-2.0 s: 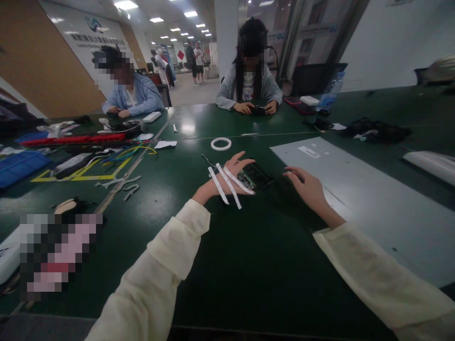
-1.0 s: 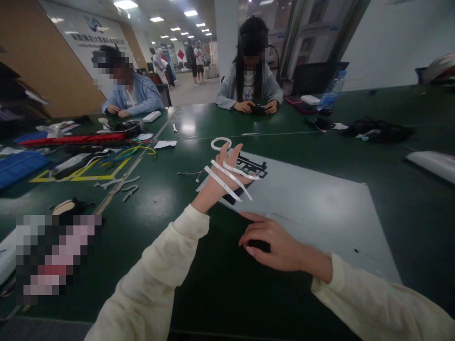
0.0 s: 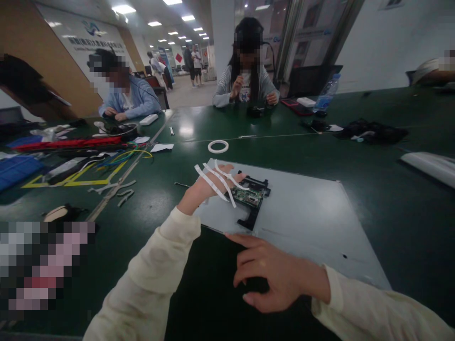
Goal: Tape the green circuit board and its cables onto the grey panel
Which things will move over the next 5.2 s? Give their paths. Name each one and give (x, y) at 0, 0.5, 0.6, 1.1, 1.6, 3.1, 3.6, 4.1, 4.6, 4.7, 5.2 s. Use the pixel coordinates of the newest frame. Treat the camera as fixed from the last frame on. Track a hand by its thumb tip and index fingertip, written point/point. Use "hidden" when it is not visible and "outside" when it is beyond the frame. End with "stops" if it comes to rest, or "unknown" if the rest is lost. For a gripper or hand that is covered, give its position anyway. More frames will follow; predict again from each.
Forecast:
green circuit board in black bracket with cables: (247, 195) (238, 206) (238, 206) (239, 201) (251, 199) (252, 203) (251, 205) (252, 207) (251, 209) (252, 209) (253, 215)
grey flat panel: (288, 218) (281, 224) (280, 225) (270, 215) (265, 217) stops
white tape strip: (230, 177) (220, 193) (221, 197) (222, 195) (233, 196) hidden (228, 196) (227, 213) (223, 214) stops
white tape strip: (223, 183) (213, 193) (215, 196) (217, 195) (226, 197) hidden (221, 196) (220, 221) stops
white tape strip: (210, 183) (204, 185) (207, 188) (210, 189) (219, 193) hidden (213, 191) (208, 221) (204, 224) stops
left hand: (244, 176)/(239, 172) (226, 214)/(240, 182) (225, 215)/(240, 188) (223, 213)/(242, 185) (239, 215)/(248, 183) unknown
right hand: (248, 301)/(239, 294) outside/(246, 328) (252, 336)/(247, 324) (249, 304)/(243, 302) (246, 302)/(240, 301) (260, 212)/(256, 187) (262, 214)/(260, 182) (262, 214)/(261, 183) (262, 217)/(260, 183) (262, 218)/(260, 183) (265, 207)/(258, 207)

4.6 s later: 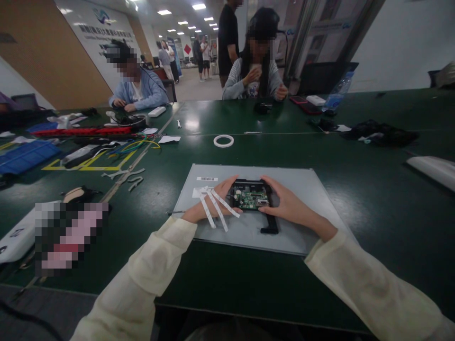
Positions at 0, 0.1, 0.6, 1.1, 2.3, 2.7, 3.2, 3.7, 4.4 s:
white tape strip: (225, 203) (225, 202) (226, 200) (228, 206) (257, 177) (236, 198) (238, 205) (229, 198) (208, 185)
white tape strip: (218, 210) (219, 210) (218, 208) (223, 213) (228, 205) (233, 214) (237, 223) (222, 214) (238, 204)
white tape strip: (207, 210) (207, 210) (208, 212) (214, 220) (219, 213) (227, 223) (228, 232) (219, 224) (208, 207)
left hand: (242, 215)/(241, 175) (242, 215)/(240, 175) (240, 193)/(235, 170) (243, 193)/(240, 174) (242, 185)/(245, 172) (247, 197)/(255, 188) (254, 205)/(263, 194) (243, 193)/(245, 179) (224, 182)/(225, 168)
right hand: (260, 208)/(261, 177) (260, 209)/(261, 177) (264, 198)/(257, 198) (247, 215)/(247, 219) (273, 186)/(273, 193) (252, 205)/(261, 214) (247, 211)/(262, 222) (244, 219)/(243, 220) (262, 209)/(263, 219)

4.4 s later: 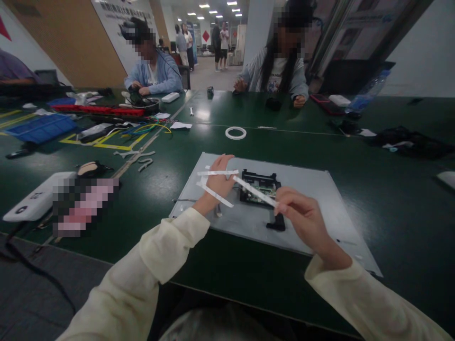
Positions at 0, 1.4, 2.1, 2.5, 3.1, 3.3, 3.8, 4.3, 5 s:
white tape strip: (218, 173) (254, 177) (255, 178) (255, 178) (255, 178) (255, 179) (261, 179) (267, 178) (281, 210)
white tape strip: (255, 191) (275, 181) stops
white tape strip: (215, 195) (243, 193) (244, 193) (244, 194) (243, 195) (244, 194) (248, 200) (226, 174) (242, 223)
left hand: (235, 172)/(237, 158) (260, 180)/(266, 174) (261, 182)/(267, 177) (261, 182)/(267, 179) (261, 183)/(267, 177) (260, 182)/(267, 176) (267, 178)/(275, 168) (255, 157)/(260, 163) (272, 206)/(263, 217)
right hand: (275, 202)/(274, 213) (281, 185)/(280, 195) (284, 188)/(287, 200) (282, 190)/(287, 200) (288, 194)/(294, 204) (289, 190)/(293, 200) (277, 184)/(276, 198) (286, 184)/(285, 193) (290, 209)/(303, 223)

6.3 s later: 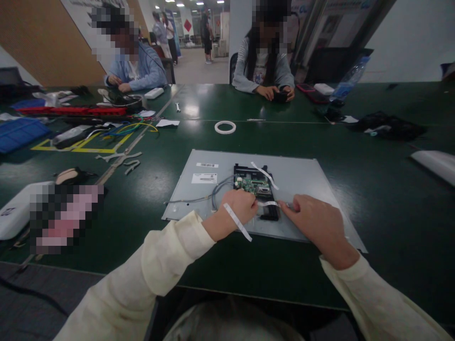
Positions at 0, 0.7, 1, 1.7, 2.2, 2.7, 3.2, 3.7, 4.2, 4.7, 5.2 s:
green circuit board in black bracket with cables: (253, 185) (253, 185) (253, 185) (253, 185) (253, 185) (253, 185) (253, 185) (253, 185) (253, 185) (253, 185) (255, 175)
grey flat panel: (259, 195) (259, 195) (259, 195) (259, 195) (259, 195) (259, 195) (259, 195) (259, 195) (259, 195) (259, 195) (276, 192)
white tape strip: (271, 204) (264, 203) (264, 203) (264, 203) (264, 203) (264, 203) (264, 203) (264, 203) (264, 203) (264, 203) (268, 194)
white tape strip: (237, 222) (236, 221) (232, 216) (248, 182) (223, 176) (218, 179) (219, 177) (221, 182) (220, 178) (220, 179) (228, 170)
left hand: (254, 202)/(247, 208) (253, 202)/(248, 207) (253, 200)/(247, 206) (245, 195)/(240, 200) (215, 186)/(217, 184) (215, 184)/(218, 184) (214, 177)/(219, 176) (221, 181)/(224, 176) (221, 185)/(224, 169) (219, 179)/(221, 167) (212, 170)/(211, 155)
right hand: (283, 203)/(299, 213) (260, 238)/(248, 233) (252, 247)/(240, 238) (270, 204)/(263, 201) (232, 188)/(229, 186) (226, 193)/(222, 190) (225, 195)/(223, 196) (220, 202)/(222, 199) (218, 213)/(222, 209) (216, 230)/(209, 214) (224, 210)/(217, 196)

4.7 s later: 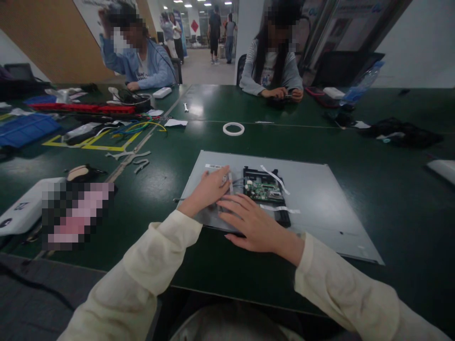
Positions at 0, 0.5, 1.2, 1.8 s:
green circuit board in black bracket with cables: (263, 188) (271, 180) (345, 181) (393, 189)
grey flat panel: (271, 200) (288, 197) (360, 202) (374, 175)
white tape strip: (280, 208) (286, 201) (347, 206) hidden
white tape strip: (276, 178) (284, 173) (360, 174) hidden
white tape strip: (230, 182) (239, 173) hidden hidden
left hand: (229, 182)/(232, 170) (223, 172)/(223, 157) (226, 177)/(226, 163) (230, 183)/(231, 171)
right hand: (227, 234)/(221, 217) (235, 213)/(228, 199) (289, 174)/(293, 163) (332, 166)/(337, 156)

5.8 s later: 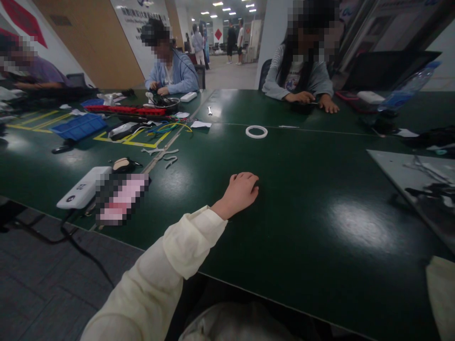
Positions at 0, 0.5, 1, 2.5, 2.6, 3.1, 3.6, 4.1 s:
green circuit board in black bracket with cables: hidden hidden (294, 190) (294, 191) (294, 192) (291, 192) (290, 192) (308, 178)
white tape strip: hidden hidden (306, 215) (307, 218) (307, 218) (304, 218) (304, 218) (318, 203)
white tape strip: hidden hidden (320, 186) (315, 177) (314, 177) (314, 178) (312, 178) (331, 175)
white tape strip: hidden hidden (263, 178) (260, 181) (260, 182) (256, 180) (256, 180) (275, 160)
left hand: (258, 188)/(260, 181) (258, 188)/(260, 181) (255, 175)/(258, 166) (263, 175)/(266, 179) (264, 174)/(266, 179) (259, 173)/(262, 178) (259, 174)/(260, 179) (279, 182)/(286, 189)

